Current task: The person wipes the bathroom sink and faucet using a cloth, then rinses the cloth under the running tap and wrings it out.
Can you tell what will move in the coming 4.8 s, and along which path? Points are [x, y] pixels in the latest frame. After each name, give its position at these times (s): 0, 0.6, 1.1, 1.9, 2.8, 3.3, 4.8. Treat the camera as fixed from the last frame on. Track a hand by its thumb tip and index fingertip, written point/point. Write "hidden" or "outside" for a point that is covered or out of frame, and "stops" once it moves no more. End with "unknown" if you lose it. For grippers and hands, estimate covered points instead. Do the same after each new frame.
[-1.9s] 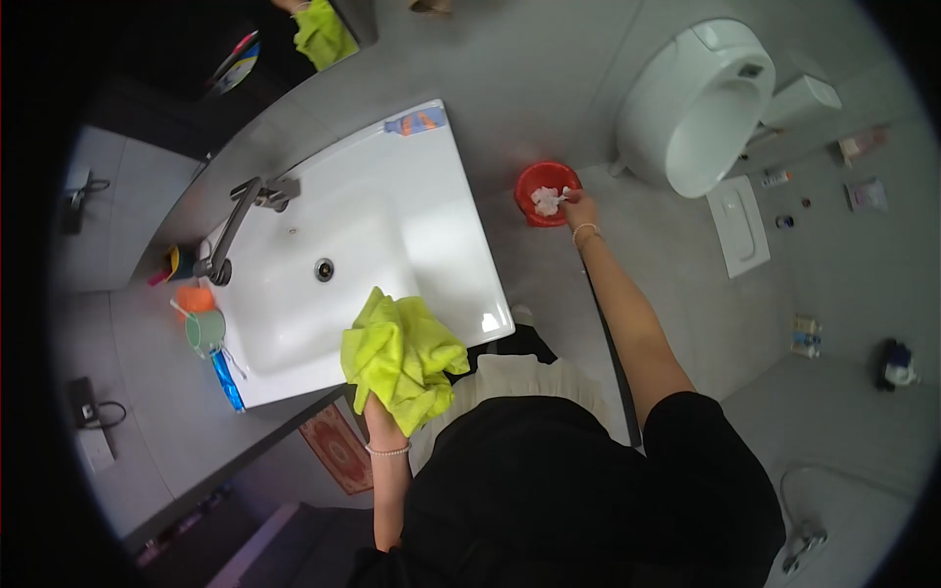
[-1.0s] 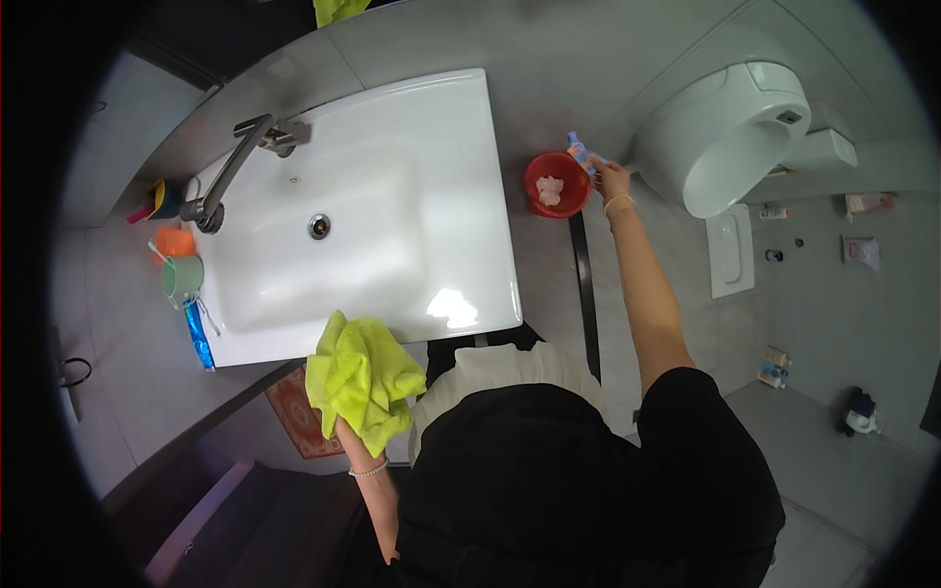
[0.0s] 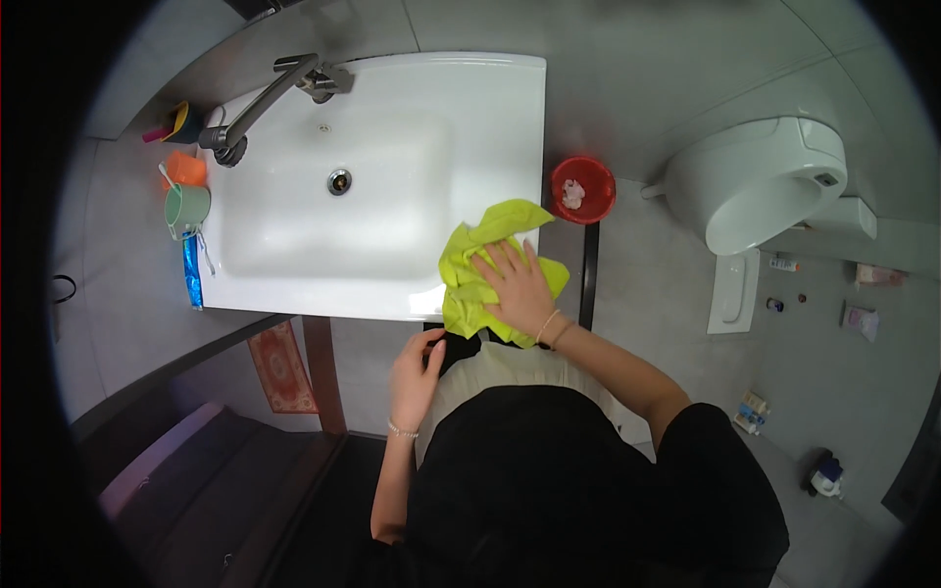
lime green cloth: [497, 273] [503, 80] [495, 273] [473, 274] [278, 294] [354, 288] [247, 289]
white and blue toothbrush: [206, 251] [206, 251] [206, 251] [206, 251] [206, 251] [198, 281] [622, 194]
left hand: [442, 344]/[440, 334] [417, 363]/[419, 354] [394, 421]/[401, 422] [336, 388]/[344, 389] [205, 262]/[198, 267] [201, 292]/[207, 297] [342, 299]/[353, 305]
right hand: [484, 303]/[479, 260] [495, 84]/[498, 59] [489, 283]/[467, 260] [462, 304]/[446, 274] [279, 313]/[257, 308] [355, 319]/[360, 307] [619, 196]/[644, 199]

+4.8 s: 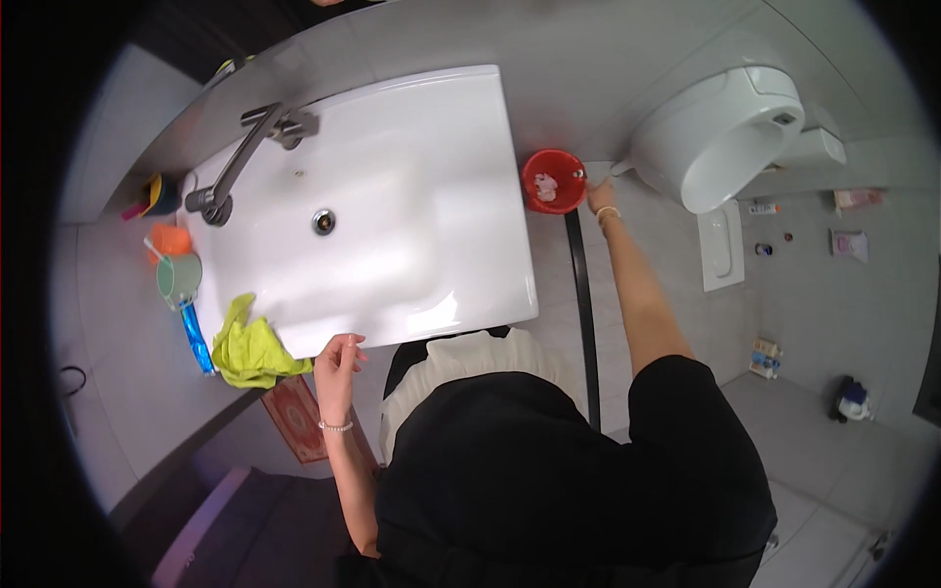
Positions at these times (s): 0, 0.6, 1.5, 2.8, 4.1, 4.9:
blue toothpaste tube: [196, 337] [194, 344] [181, 308] [161, 150] [178, 203] [162, 277]
left hand: [351, 337]/[362, 341] [212, 366]/[199, 370] [173, 367]/[181, 354] [247, 379]/[250, 373] [221, 374]/[216, 366] [195, 310]/[205, 312]
right hand: [583, 181]/[608, 177] [317, 308]/[299, 288] [184, 309]/[172, 302] [148, 173]/[158, 149] [167, 228]/[166, 192] [163, 295]/[160, 271]

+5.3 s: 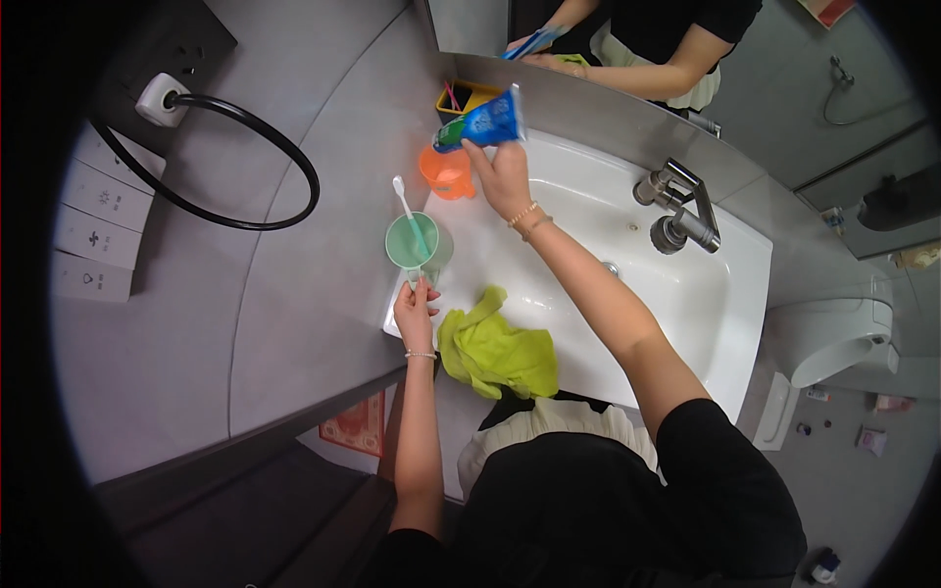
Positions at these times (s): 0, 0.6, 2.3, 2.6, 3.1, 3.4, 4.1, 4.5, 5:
blue toothpaste tube: [482, 123] [470, 142] [607, 132] [594, 132] [598, 137] [596, 137] [590, 138] [579, 142] [621, 176]
green mug with toothbrush: [416, 243] [424, 238] [524, 135] [518, 126] [522, 128] [517, 129] [432, 204] stops
orange cup: [445, 169] [445, 169] [577, 153] [568, 144] [569, 146] [567, 144] [565, 143] [559, 136] [594, 171]
left hand: [421, 278]/[429, 289] [428, 275]/[436, 286] [514, 164]/[504, 170] [516, 155]/[507, 162] [507, 163]/[499, 156] [491, 153]/[483, 144] [408, 240]/[403, 236] [514, 232]/[505, 212] [507, 145]/[487, 129]
right hand: [465, 148]/[476, 139] [469, 168]/[481, 151] [576, 159]/[602, 157] [557, 155]/[580, 160] [562, 158]/[594, 164] [562, 169]/[598, 162] [540, 160]/[578, 141] [535, 155]/[581, 148] [569, 187]/[601, 175]

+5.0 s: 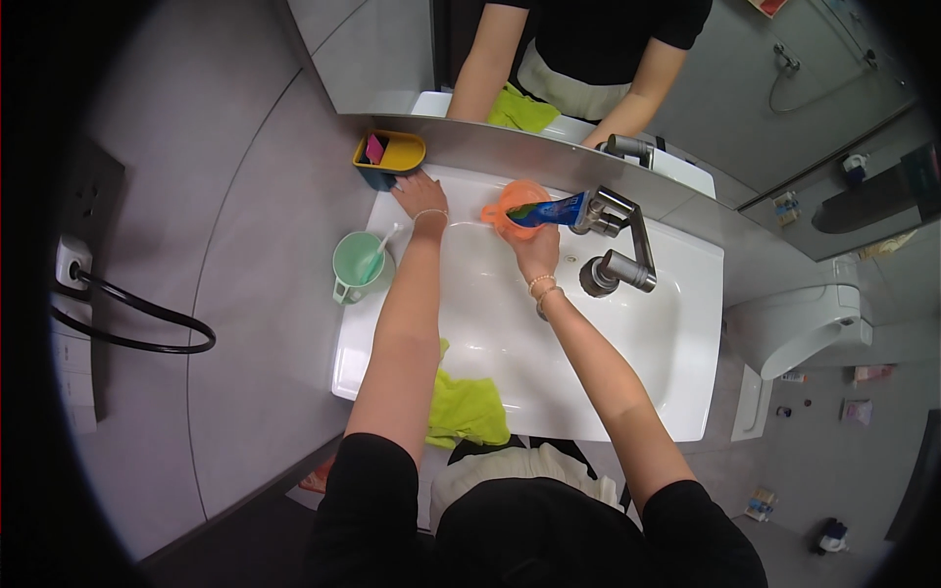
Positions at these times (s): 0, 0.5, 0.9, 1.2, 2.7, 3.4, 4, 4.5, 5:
blue toothpaste tube: [551, 212] [536, 199] [517, 194] [474, 180] [442, 164] stops
green mug with toothbrush: [362, 263] [362, 263] [362, 263] [362, 263] [360, 259] [482, 186] [473, 183] stops
orange cup: [522, 210] [511, 200] [493, 197] [459, 181] [428, 181] stops
round white container: [420, 182] [425, 182] [436, 199] [438, 248] [380, 352] [368, 394] [482, 390] [697, 398] [727, 406]
mirrored cabinet door: [500, 66] [500, 66] [500, 66] [500, 66] [500, 66] [500, 66] [500, 66] [590, 16] outside
left hand: [437, 184]/[415, 170] [445, 196]/[429, 169] [452, 210]/[430, 188] [460, 261]/[430, 238] [402, 346]/[366, 330] [386, 387]/[357, 373] [493, 399]/[462, 362] [613, 132]/[628, 144] [567, 137]/[607, 161]
right hand: [500, 226]/[533, 209] [492, 220]/[529, 200] [480, 216]/[517, 188] [446, 201]/[485, 178] [390, 293]/[378, 268] [488, 211]/[496, 197] [488, 394]/[481, 369] [689, 389]/[675, 373] [713, 397]/[704, 385]

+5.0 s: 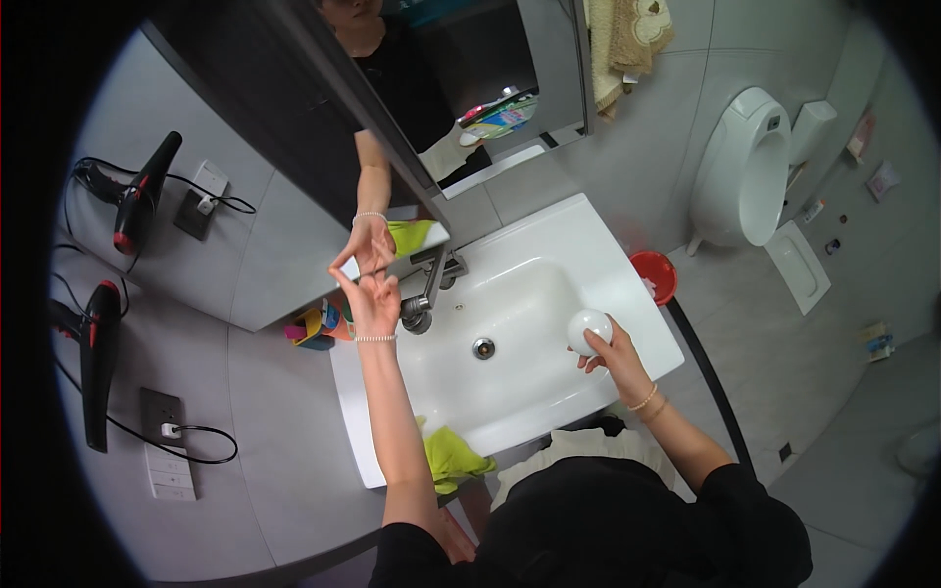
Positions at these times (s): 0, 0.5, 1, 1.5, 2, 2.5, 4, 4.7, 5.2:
lime green cloth: [453, 459] [453, 459] [453, 459] [453, 459] [453, 459] [437, 454] [470, 454] [689, 339] [404, 451]
round white container: [590, 331] [528, 280] [342, 210] [365, 187] hidden hidden hidden hidden hidden
mirrored cabinet door: [272, 162] [221, 324] [192, 318] [202, 179] [244, 175] [293, 259] stops
left hand: [329, 268]/[377, 248] [328, 346]/[359, 340] [331, 354]/[367, 349] [332, 309]/[381, 292] [330, 244]/[382, 239] [367, 444]/[373, 435] [521, 551]/[531, 548] [514, 534]/[523, 529] [501, 541]/[510, 537]
right hand: [587, 330]/[581, 324] [524, 299]/[513, 271] [343, 226]/[339, 215] [473, 260]/[462, 249] [584, 317]/[576, 308] [439, 463]/[412, 451] [470, 471]/[450, 477] [674, 357]/[657, 356] [394, 472]/[379, 469]

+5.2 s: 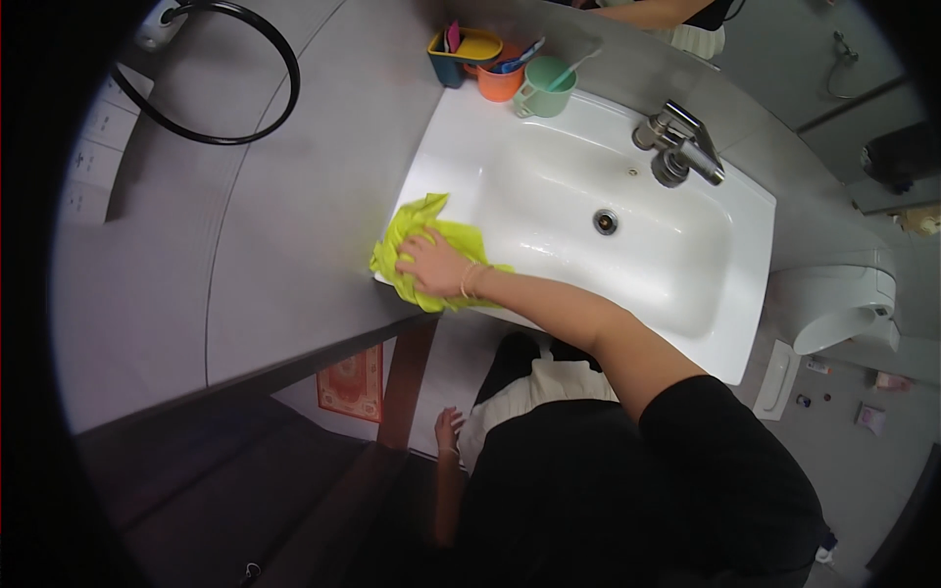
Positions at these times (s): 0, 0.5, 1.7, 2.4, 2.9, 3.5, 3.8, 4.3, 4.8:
lime green cloth: [429, 256] [454, 151] [546, 126] [608, 151] [540, 126] [553, 130] [560, 123] [563, 143] [577, 138]
blue toothpaste tube: [518, 59] [518, 59] [518, 59] [518, 59] [495, 75] [511, 80] [514, 68] [514, 71] [502, 70]
green mug with toothbrush: [547, 87] [547, 87] [432, 161] [447, 100] [439, 101] [431, 115] [432, 114] stops
left hand: [445, 407]/[453, 406] [412, 377]/[418, 371] [412, 197]/[415, 203] [445, 127]/[445, 138] [442, 126]/[445, 138] [430, 149]/[422, 154] [432, 149]/[414, 152] [521, 101]/[497, 73] [511, 93]/[493, 64]
right hand: [415, 279]/[400, 265] [438, 137]/[433, 121] [517, 114]/[521, 93] [586, 147]/[595, 123] [507, 106]/[515, 71] [526, 101]/[522, 79] [530, 93]/[531, 62] [543, 110]/[559, 78] [551, 132]/[559, 102]

